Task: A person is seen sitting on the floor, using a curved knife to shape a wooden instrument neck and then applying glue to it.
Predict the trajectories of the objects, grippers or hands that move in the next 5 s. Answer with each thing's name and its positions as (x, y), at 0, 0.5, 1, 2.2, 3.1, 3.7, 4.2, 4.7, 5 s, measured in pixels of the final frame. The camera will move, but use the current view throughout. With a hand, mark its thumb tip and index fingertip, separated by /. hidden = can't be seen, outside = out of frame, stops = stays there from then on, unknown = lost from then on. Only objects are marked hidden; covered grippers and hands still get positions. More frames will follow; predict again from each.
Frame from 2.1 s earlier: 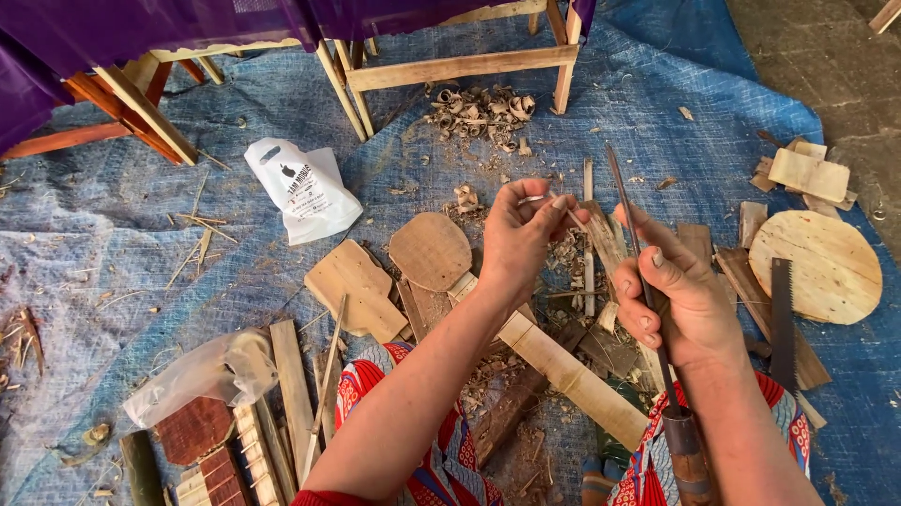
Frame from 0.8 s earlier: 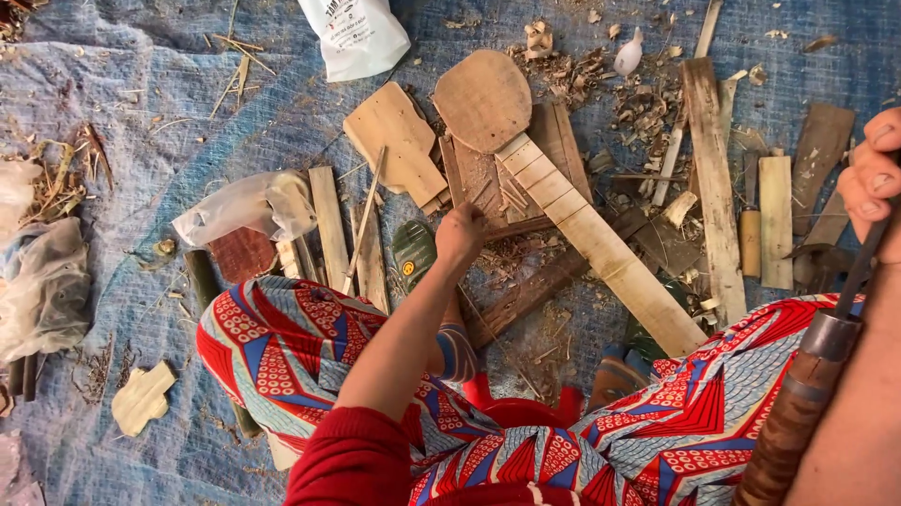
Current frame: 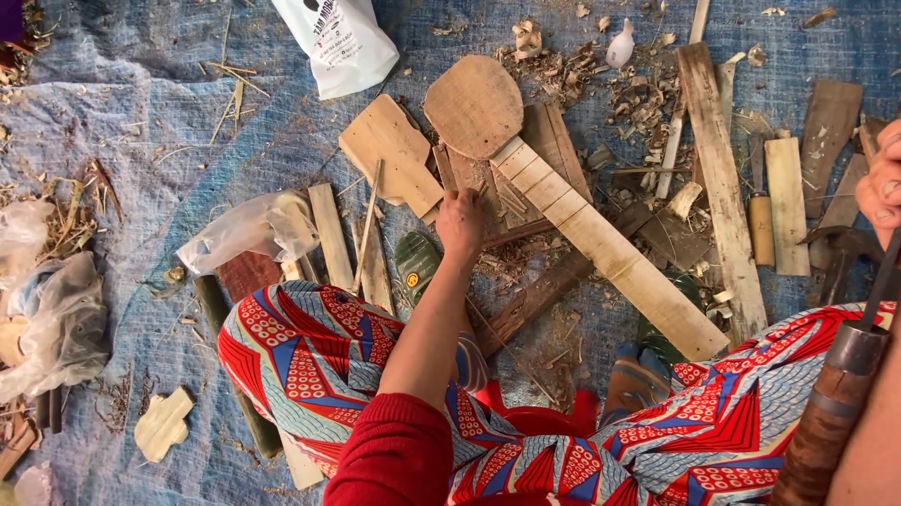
curved knife with wooden handle: (841, 275) (833, 276) (807, 275) (715, 321) (703, 327) (718, 312) (739, 317) (696, 322) (694, 323)
left hand: (478, 201)/(475, 199) (475, 198)/(470, 201) (479, 189)/(468, 195) (652, 165)/(641, 149) (618, 160)/(627, 148) (620, 162)/(618, 155) (628, 163)/(621, 145) (634, 166)/(628, 151) (635, 164)/(627, 150)

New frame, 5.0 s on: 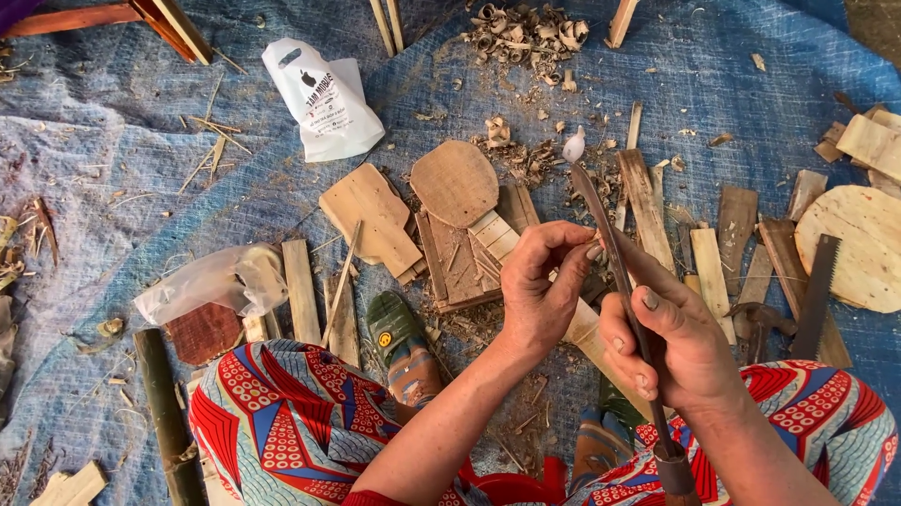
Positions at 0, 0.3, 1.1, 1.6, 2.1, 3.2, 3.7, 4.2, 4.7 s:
curved knife with wooden handle: (650, 382) (651, 381) (699, 369) (647, 379) (647, 384) (644, 381) (690, 370) (697, 367) (657, 382)
small thin wooden stick: (595, 240) (594, 243) (599, 246) (596, 241) (596, 245) (592, 253) (595, 249) (574, 226) (598, 239)
left hand: (592, 250)/(586, 239) (594, 255)/(587, 242) (599, 257)/(582, 235) (593, 254)/(584, 238) (593, 256)/(585, 244) (589, 261)/(582, 250) (583, 250)/(575, 240) (574, 242)/(577, 225) (589, 252)/(598, 235)
right hand: (641, 294)/(602, 230) (642, 296)/(601, 236) (715, 263)/(674, 213) (641, 298)/(608, 229) (642, 300)/(604, 233) (640, 300)/(606, 252) (702, 267)/(666, 227) (702, 251)/(683, 193) (652, 290)/(606, 231)

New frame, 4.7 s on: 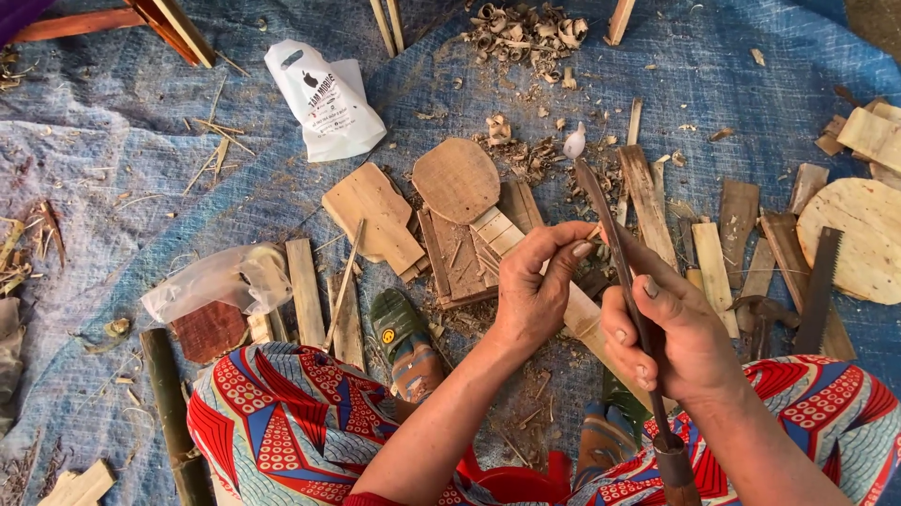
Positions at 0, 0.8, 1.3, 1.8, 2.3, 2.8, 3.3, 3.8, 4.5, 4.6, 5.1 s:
curved knife with wooden handle: (652, 377) (664, 376) (640, 377) (766, 382) (747, 362) (735, 354) (732, 354) (726, 358) (720, 361) (715, 363) (685, 374)
small thin wooden stick: (593, 235) (583, 246) (570, 236) (420, 221) (461, 253) stops
small thin wooden stick: hidden hidden hidden hidden hidden hidden hidden hidden (501, 226) (518, 215) (627, 245)
left hand: (585, 248)/(593, 231) (574, 238)/(590, 232) (552, 226)/(559, 229) (426, 233)/(423, 225) (439, 256)/(441, 250) (469, 276)/(460, 280) (491, 279)/(500, 277) (491, 283)/(490, 281) (503, 225)/(499, 226) (515, 210)/(517, 206) (618, 255)/(621, 240)
right hand: (645, 285)/(600, 227) (664, 273)/(622, 221) (627, 286)/(595, 230) (791, 275)/(776, 288) (782, 256)/(755, 212) (755, 254)/(731, 205) (748, 253)/(731, 207) (733, 258)/(721, 205) (729, 257)/(704, 211) (728, 262)/(696, 206) (691, 291)/(633, 230)

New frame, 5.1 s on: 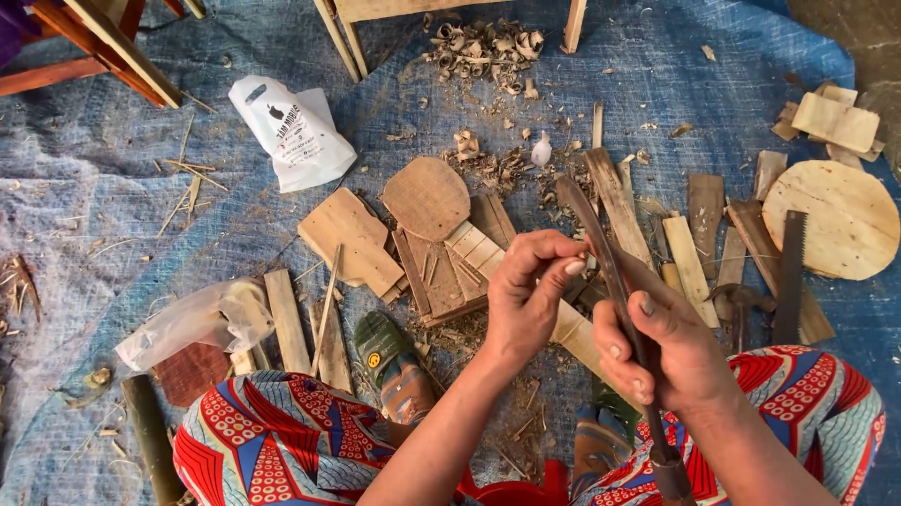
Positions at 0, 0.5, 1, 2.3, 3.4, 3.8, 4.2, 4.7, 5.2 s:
curved knife with wooden handle: (646, 382) (638, 384) (635, 386) (641, 383) (671, 372) (671, 374) (658, 370) stops
small thin wooden stick: (584, 256) (581, 258) (581, 259) (589, 261) (545, 239) (416, 219) (425, 251) (433, 279) (433, 279)
left hand: (577, 266)/(578, 252) (574, 265)/(569, 254) (572, 264)/(571, 252) (586, 271)/(580, 255) (520, 232)/(524, 220) (417, 220)/(417, 201) (421, 273)/(423, 265) (484, 283)/(468, 277) (472, 280)/(459, 273)
right hand: (641, 299)/(586, 241) (626, 305)/(577, 250) (629, 306)/(578, 256) (642, 299)/(601, 263) (666, 266)/(639, 226) (668, 274)/(636, 241) (650, 278)/(626, 249) (646, 276)/(622, 247) (633, 262)/(617, 244)

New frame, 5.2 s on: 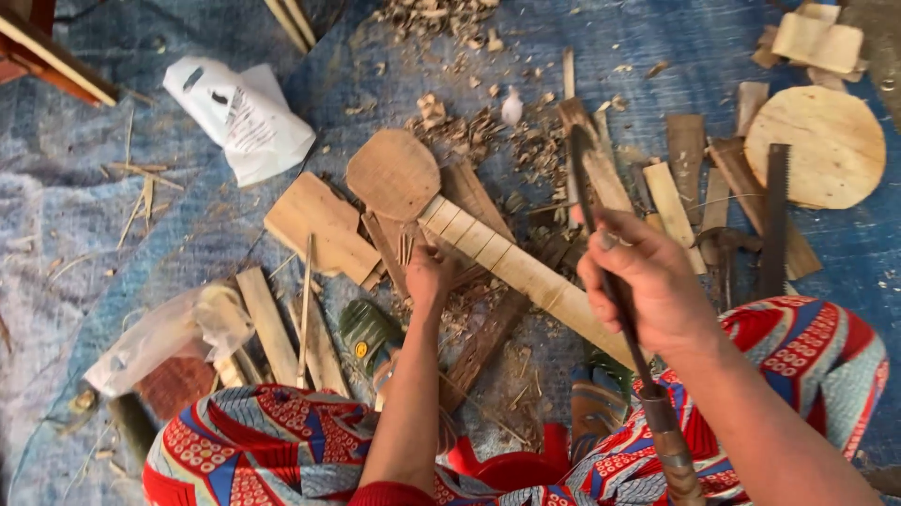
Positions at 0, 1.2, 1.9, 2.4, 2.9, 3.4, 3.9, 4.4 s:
curved knife with wooden handle: (633, 344) (531, 335) (520, 315) (487, 328) (528, 340) stops
small thin wooden stick: hidden hidden hidden (424, 196) (474, 198) (483, 205) (475, 213) (477, 211)
left hand: (449, 261)/(435, 254) (378, 267)/(355, 241) (366, 225)/(354, 193) (424, 206)/(416, 191) (472, 209)/(465, 193) (478, 216)/(477, 208) (470, 216)/(471, 209) (472, 225)/(475, 208)
right hand: (599, 234)/(583, 216) (442, 211)/(451, 220) (456, 200)/(429, 173) (456, 249)/(426, 190) (502, 270)/(479, 197) (504, 282)/(478, 201) (501, 284)/(483, 201) (508, 284)/(496, 206)

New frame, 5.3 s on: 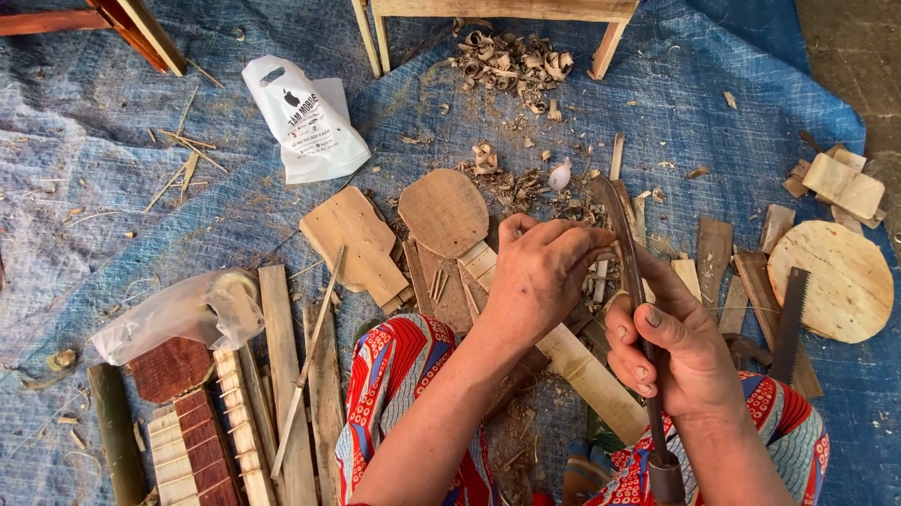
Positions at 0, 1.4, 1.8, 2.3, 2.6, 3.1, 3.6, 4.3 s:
curved knife with wooden handle: (649, 379) (668, 379) stops
small thin wooden stick: (611, 242) (625, 245) (627, 245) (624, 248) (624, 249) (621, 249) (622, 254) (633, 257)
left hand: (602, 251)/(606, 245) (604, 251)/(623, 236) (606, 254)/(622, 241) (603, 253)/(619, 240) (605, 253)/(620, 241) (604, 254)/(615, 245) (608, 261)/(619, 252) (624, 265)/(624, 253)
right hand: (646, 314)/(626, 246) (677, 313)/(637, 240) (675, 312)/(637, 241) (668, 314)/(632, 247) (671, 316)/(632, 251) (672, 317)/(630, 252) (672, 316)/(645, 262) (677, 311)/(663, 260)

